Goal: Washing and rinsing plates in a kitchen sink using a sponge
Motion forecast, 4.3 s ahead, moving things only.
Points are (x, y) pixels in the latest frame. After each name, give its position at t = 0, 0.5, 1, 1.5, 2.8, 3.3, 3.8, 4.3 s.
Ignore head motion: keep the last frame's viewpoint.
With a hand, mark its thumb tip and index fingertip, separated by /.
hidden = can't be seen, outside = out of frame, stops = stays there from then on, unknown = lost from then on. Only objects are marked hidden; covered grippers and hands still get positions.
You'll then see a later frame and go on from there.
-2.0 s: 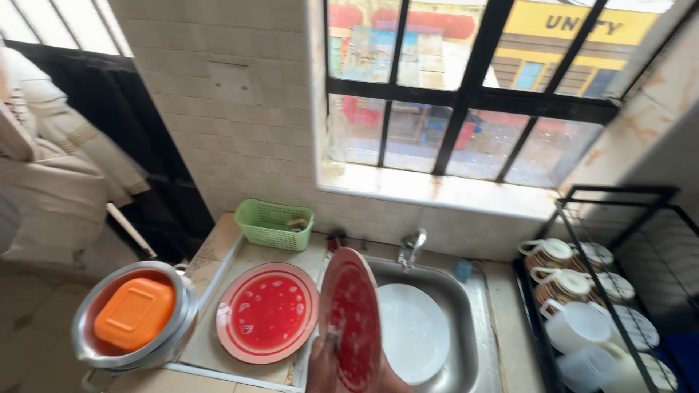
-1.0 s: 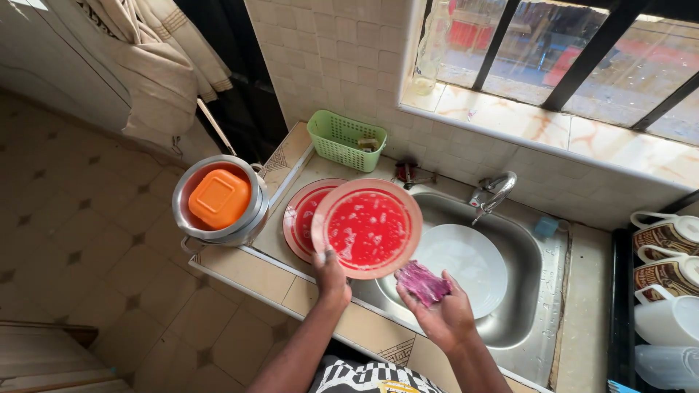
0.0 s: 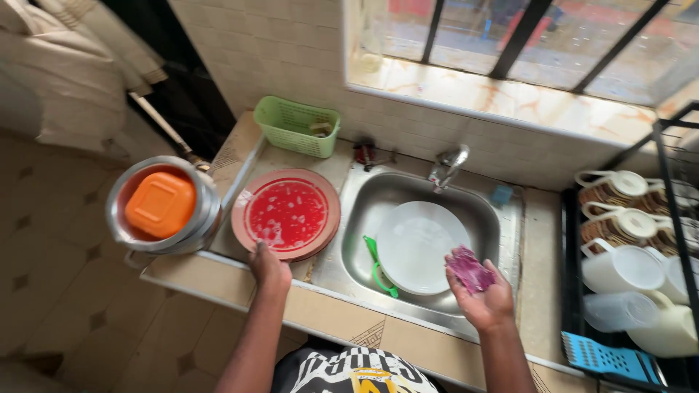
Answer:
purple scouring sponge: (469, 270) (464, 278) (477, 268) (471, 259) (469, 261) (476, 253) stops
white plate with ridged rim: (422, 247) (422, 247) (422, 247) (423, 248) (420, 246) (422, 242) (425, 237) (428, 232)
left hand: (260, 242)/(261, 238) (261, 248)/(265, 244) (264, 246)/(248, 237) (390, 237)/(379, 228) (372, 243)/(375, 237) (374, 243)/(377, 237) (373, 244)/(377, 238) (379, 231)/(381, 222)
right hand: (485, 261)/(462, 251) (474, 267)/(458, 260) (478, 257)/(476, 252) (463, 263)/(469, 257) (459, 264)/(468, 261) (463, 256)/(473, 249) stops

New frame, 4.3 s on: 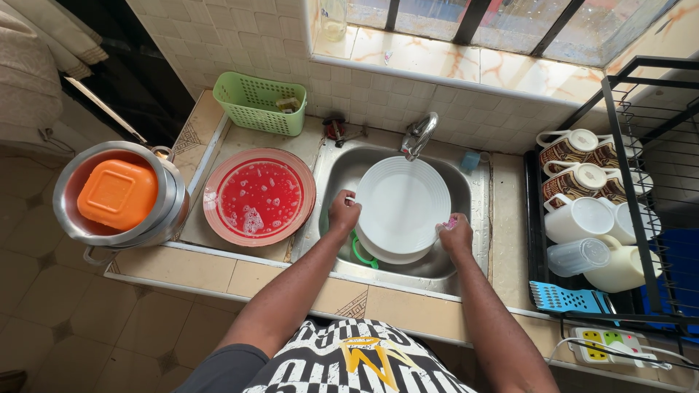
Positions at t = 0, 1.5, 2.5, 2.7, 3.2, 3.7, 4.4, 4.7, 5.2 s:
purple scouring sponge: (450, 224) (461, 224) (360, 218) (362, 236) (403, 186) (350, 224) (411, 186) (358, 189) (338, 243)
white plate with ridged rim: (403, 205) (384, 223) (379, 215) (374, 209) (395, 224) (390, 218) (392, 223) (398, 229) (388, 216)
left hand: (355, 208)/(356, 199) (359, 245)/(355, 223) (358, 241)/(359, 216) (356, 239)/(356, 218) (358, 246)/(361, 231) (355, 243)/(362, 223) (354, 243)/(360, 224) (353, 248)/(362, 227) (340, 233)/(352, 227)
right hand: (438, 227)/(449, 219) (463, 227)/(464, 213) (354, 239)/(362, 221) (358, 255)/(359, 240) (404, 196)/(402, 191) (358, 232)/(357, 228) (413, 191)/(413, 189) (362, 198)/(360, 193) (345, 245)/(346, 244)

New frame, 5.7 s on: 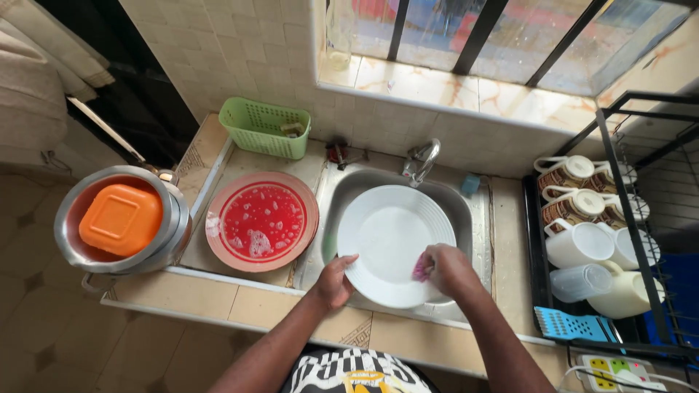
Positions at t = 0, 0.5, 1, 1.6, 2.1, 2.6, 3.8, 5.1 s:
purple scouring sponge: (422, 267) (384, 220) (367, 229) (380, 212) (361, 231) (353, 247) (387, 207) (349, 243)
white plate with ridged rim: (395, 246) (406, 257) (406, 255) (406, 256) (407, 256) (408, 252) (412, 261) (404, 251)
left hand: (359, 254)/(365, 244) (363, 271)/(369, 253) (363, 271)/(371, 252) (362, 273)/(370, 253) (365, 275)/(373, 255) (358, 274)/(366, 255) (361, 275)/(369, 253) (356, 266)/(370, 250)
right hand: (421, 272)/(421, 274) (388, 224)/(385, 222) (374, 231)/(369, 231) (388, 218)/(378, 216) (374, 234)/(363, 229) (359, 250)/(353, 248) (395, 214)/(389, 210) (349, 251)/(354, 252)

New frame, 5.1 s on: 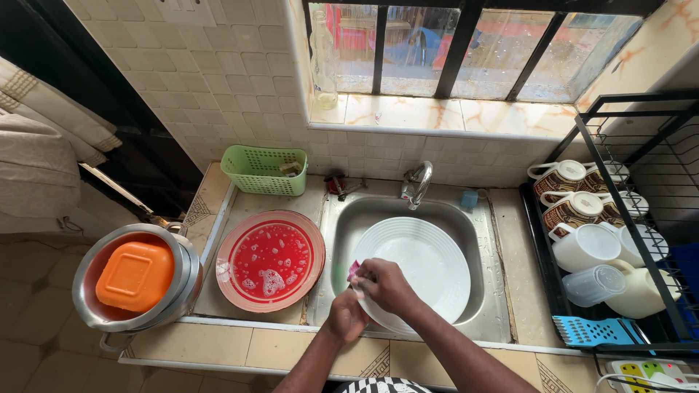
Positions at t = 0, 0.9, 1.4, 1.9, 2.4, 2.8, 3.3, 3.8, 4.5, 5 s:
purple scouring sponge: (355, 273) (427, 243) (345, 274) (372, 306) (435, 254) (374, 235) (365, 246) (421, 264) (410, 286) (375, 250)
white plate with ridged rim: (410, 274) (414, 283) (410, 277) (391, 261) (399, 270) (415, 281) (406, 270) (395, 266) (395, 266) (406, 276)
left hand: (364, 295)/(376, 277) (373, 300)/(379, 278) (351, 284)/(371, 268) (348, 273)/(367, 270) (354, 272)/(367, 272) (364, 274)/(377, 279) (363, 272)/(374, 271) (356, 273)/(367, 272) (358, 274)/(369, 273) (363, 275)/(375, 278)
right hand: (355, 281)/(360, 281) (430, 248)/(427, 250) (349, 284)/(349, 284) (375, 318)/(375, 310) (435, 264)/(432, 262) (380, 242)/(374, 241) (374, 255)/(367, 251) (421, 269)/(418, 266) (410, 295)/(408, 290) (381, 258)/(377, 254)

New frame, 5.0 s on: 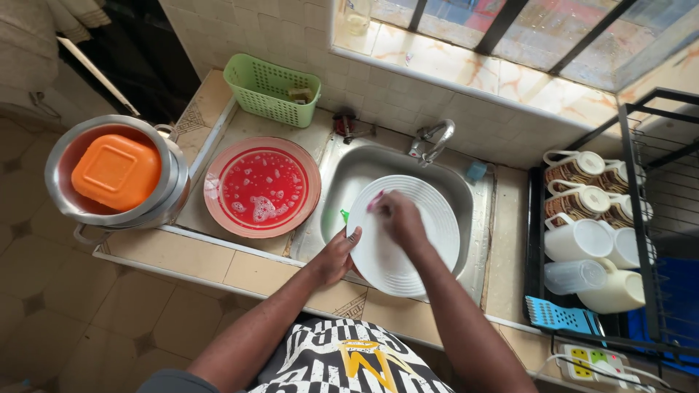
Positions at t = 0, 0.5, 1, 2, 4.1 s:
purple scouring sponge: (375, 203) (415, 249) (474, 223) hidden hidden
white plate with ridged rim: (403, 235) (395, 221) (408, 237) (393, 232) (426, 225)
left hand: (360, 225)/(371, 231) (354, 219)/(364, 224) (364, 235)/(366, 230) (358, 210)/(340, 210) (387, 218)/(379, 221)
right hand: (380, 212)/(376, 208) (416, 257)/(415, 254) (474, 224)/(461, 217) (451, 213)/(430, 190) unknown

